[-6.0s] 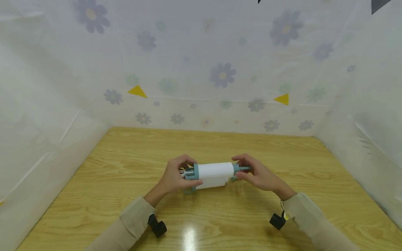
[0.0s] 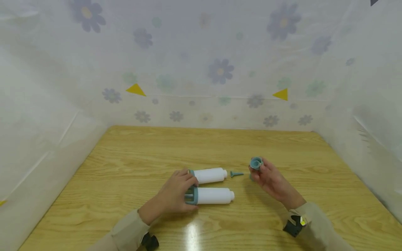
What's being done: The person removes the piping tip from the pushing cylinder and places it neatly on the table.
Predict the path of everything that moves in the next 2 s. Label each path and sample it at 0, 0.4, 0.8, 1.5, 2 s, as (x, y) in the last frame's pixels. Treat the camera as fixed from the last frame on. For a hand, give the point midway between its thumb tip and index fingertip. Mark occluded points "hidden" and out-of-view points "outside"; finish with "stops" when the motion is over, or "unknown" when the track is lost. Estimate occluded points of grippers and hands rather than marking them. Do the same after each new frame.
teal screw collar ring: (256, 164) (252, 165) (240, 174) (232, 179) hidden
slender teal piping tip: (256, 164) (252, 165) (247, 174) (241, 180) hidden
left hand: (200, 199) (203, 199) (215, 188) (230, 179) unknown
right hand: (258, 164) (254, 167) (243, 174) (234, 179) unknown

